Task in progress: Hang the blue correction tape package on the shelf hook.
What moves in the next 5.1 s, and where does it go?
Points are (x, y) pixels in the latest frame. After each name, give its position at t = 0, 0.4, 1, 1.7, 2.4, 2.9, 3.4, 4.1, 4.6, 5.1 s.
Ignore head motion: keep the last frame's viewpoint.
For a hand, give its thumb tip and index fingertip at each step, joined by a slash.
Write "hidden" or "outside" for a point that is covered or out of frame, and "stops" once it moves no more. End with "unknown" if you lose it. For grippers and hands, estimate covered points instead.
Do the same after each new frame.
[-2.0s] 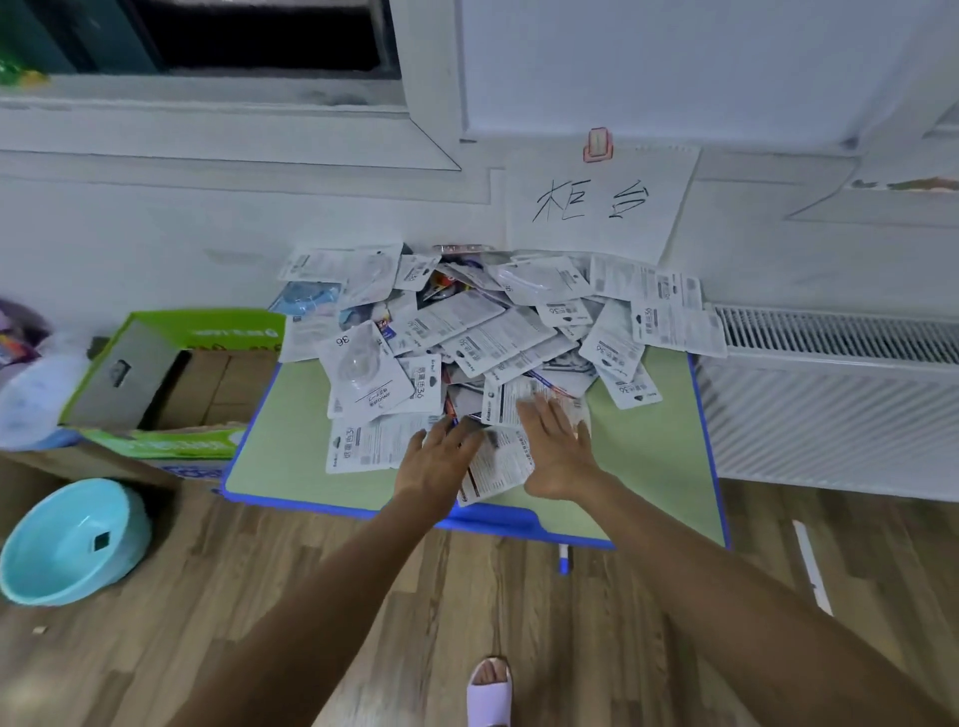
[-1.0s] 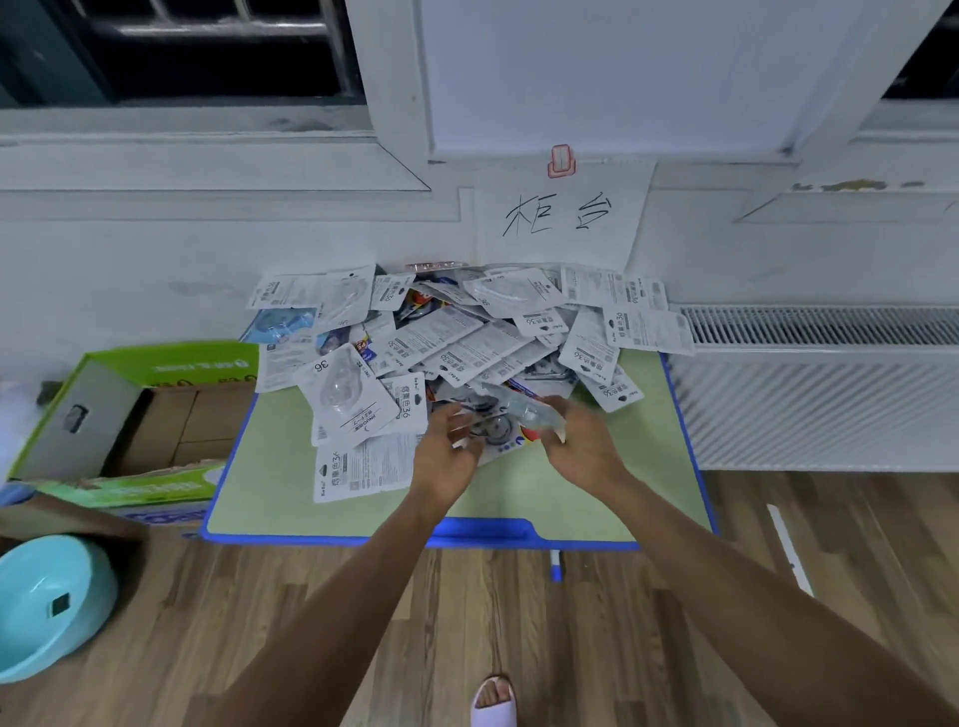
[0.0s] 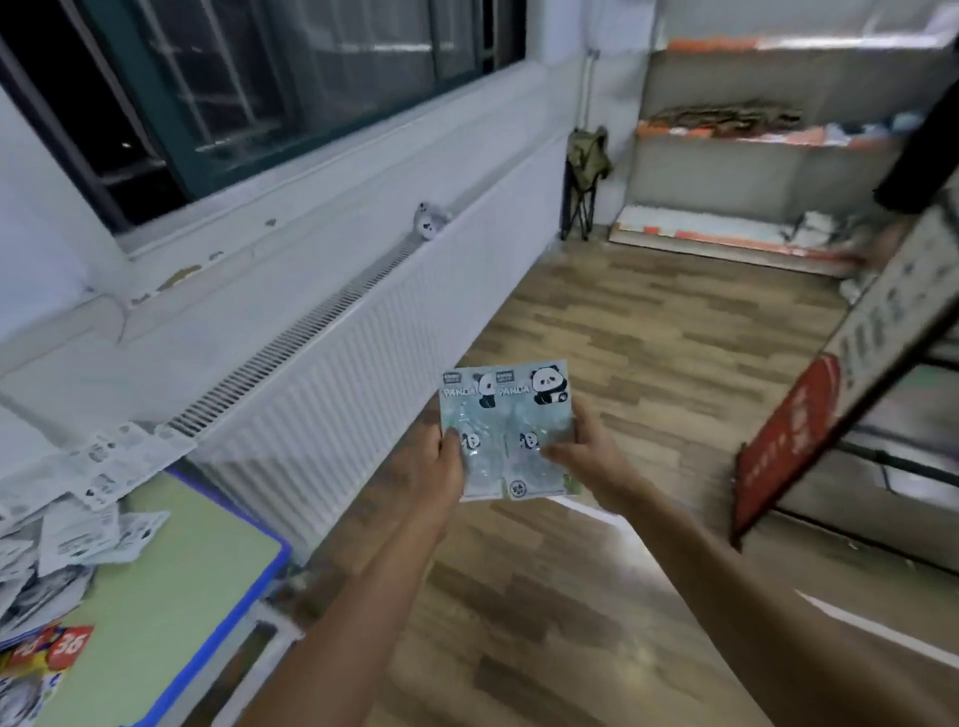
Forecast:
teal panda correction tape package: (533, 430) (918, 474) outside outside outside outside outside outside outside hidden
teal panda correction tape package: (472, 435) (772, 442) outside outside outside outside outside outside outside outside
left hand: (452, 428)/(460, 446) (824, 423)/(811, 457) outside outside outside outside outside outside outside outside
right hand: (544, 458)/(537, 405) (917, 504)/(941, 453) outside outside outside outside outside outside outside outside

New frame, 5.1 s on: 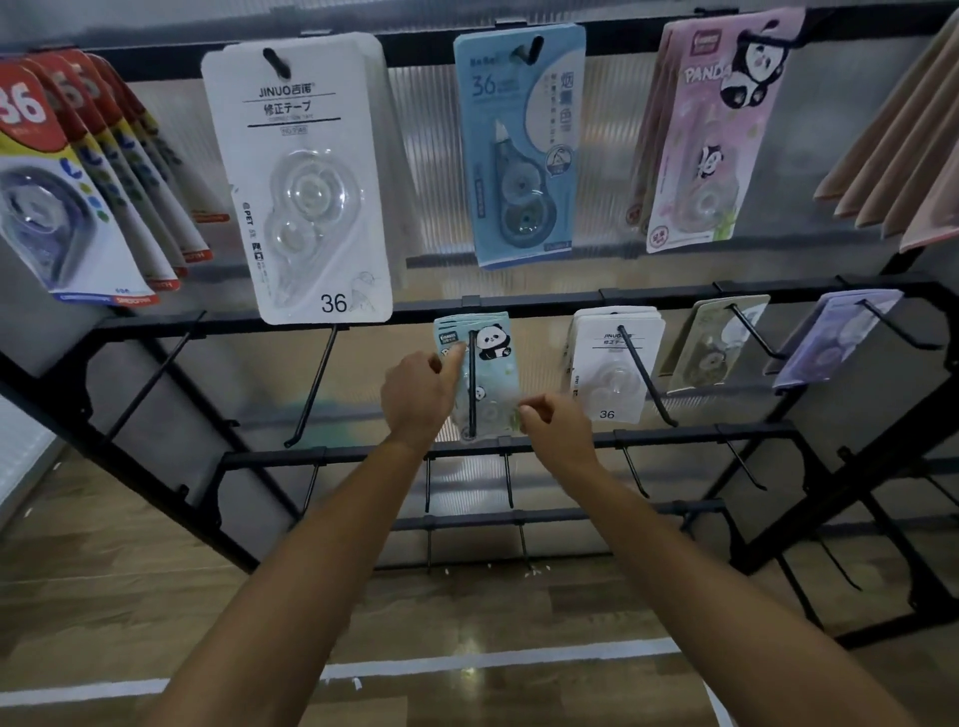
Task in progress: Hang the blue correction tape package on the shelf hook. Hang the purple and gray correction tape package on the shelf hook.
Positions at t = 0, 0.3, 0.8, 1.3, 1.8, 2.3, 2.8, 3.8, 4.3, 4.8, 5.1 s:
left hand: (459, 341)/(449, 384) (418, 428)/(414, 461) outside outside unknown
right hand: (524, 410)/(515, 411) (444, 458)/(444, 465) outside outside unknown

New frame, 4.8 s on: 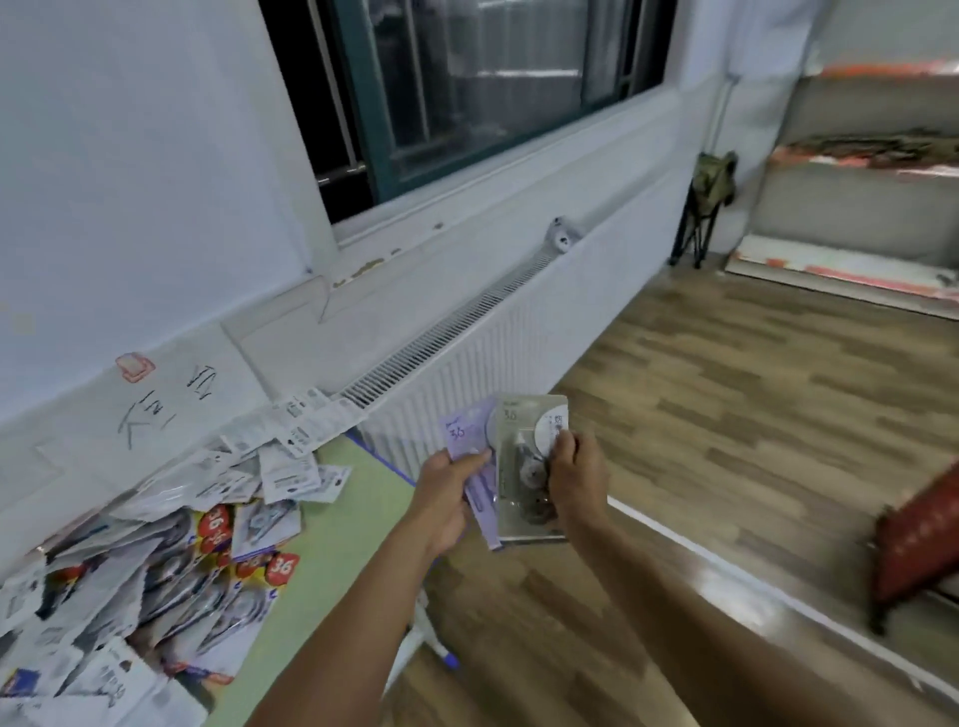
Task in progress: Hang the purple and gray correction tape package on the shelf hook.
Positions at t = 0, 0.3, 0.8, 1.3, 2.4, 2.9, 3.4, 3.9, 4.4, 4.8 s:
purple correction tape package: (477, 468) (696, 489) outside outside outside hidden outside outside hidden hidden
gray correction tape package: (529, 468) (786, 513) outside outside hidden hidden hidden hidden outside hidden
left hand: (487, 458)/(492, 471) (719, 464)/(718, 470) outside outside unknown
right hand: (568, 432)/(556, 441) (848, 482)/(829, 498) outside outside unknown

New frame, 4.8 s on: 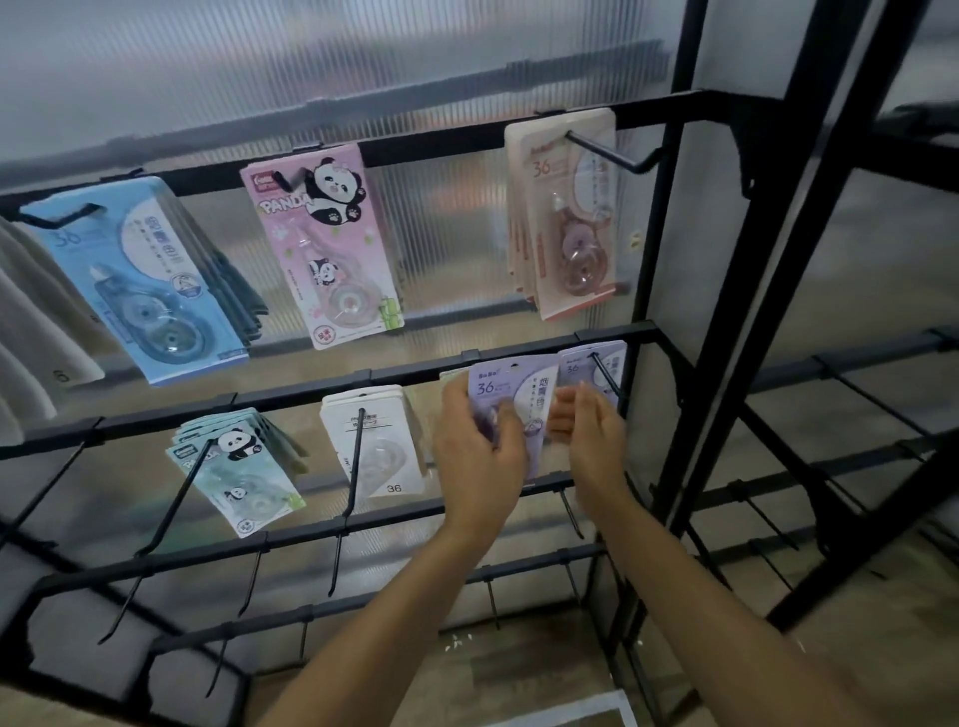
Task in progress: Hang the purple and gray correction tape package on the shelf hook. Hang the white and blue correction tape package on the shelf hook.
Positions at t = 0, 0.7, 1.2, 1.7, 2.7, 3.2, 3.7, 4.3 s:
purple correction tape package: (514, 411) (639, 460) (606, 410) (601, 389) hidden hidden hidden hidden
left hand: (507, 394)/(502, 382) (611, 429)/(611, 411) (586, 435)/(578, 408) (556, 451)/(545, 428) outside unknown
right hand: (583, 386)/(551, 399) (650, 398)/(652, 408) (626, 369)/(623, 383) (613, 384)/(628, 382) outside unknown

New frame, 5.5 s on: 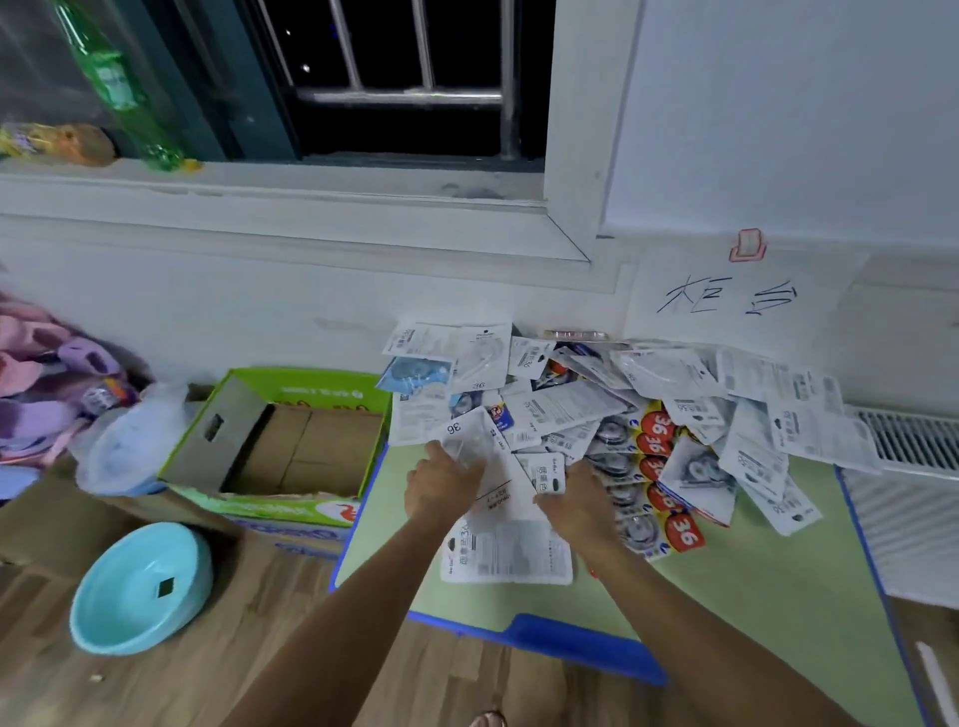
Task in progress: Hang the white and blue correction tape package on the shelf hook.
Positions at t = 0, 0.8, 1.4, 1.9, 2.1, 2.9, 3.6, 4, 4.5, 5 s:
white correction tape package: (487, 468) (485, 450) (608, 452) outside outside hidden hidden hidden hidden hidden
blue correction tape package: (539, 480) (527, 490) (675, 532) outside hidden hidden hidden hidden hidden hidden
left hand: (476, 457)/(437, 456) (477, 429)/(464, 416) (564, 462)/(582, 453) outside outside unknown
right hand: (537, 495)/(568, 476) (571, 478)/(565, 459) (743, 476)/(747, 458) outside outside unknown

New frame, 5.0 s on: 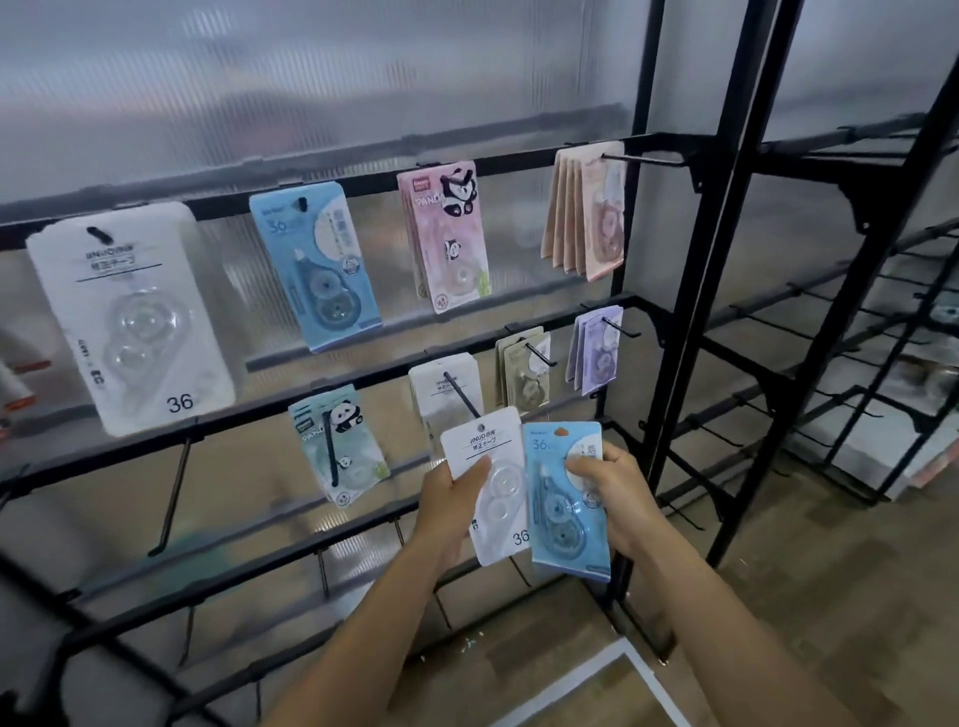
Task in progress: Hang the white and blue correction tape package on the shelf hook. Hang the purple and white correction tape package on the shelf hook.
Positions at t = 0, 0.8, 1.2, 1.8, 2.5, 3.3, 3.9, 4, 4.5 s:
white correction tape package: (493, 484) (467, 414) (458, 410) (458, 410) (458, 410) (458, 410) hidden hidden hidden
blue correction tape package: (568, 499) (540, 430) (523, 388) (362, 284) (324, 266) (335, 262) hidden hidden hidden
left hand: (484, 461)/(490, 455) (446, 398)/(459, 425) (429, 400)/(392, 409) (300, 261)/(326, 288) (344, 297)/(274, 254) (300, 465)/(277, 419) unknown
right hand: (563, 465)/(555, 453) (528, 403)/(523, 395) (511, 367)/(505, 344) (351, 237)/(348, 176) (326, 235)/(339, 174) (302, 427)/(285, 415) unknown

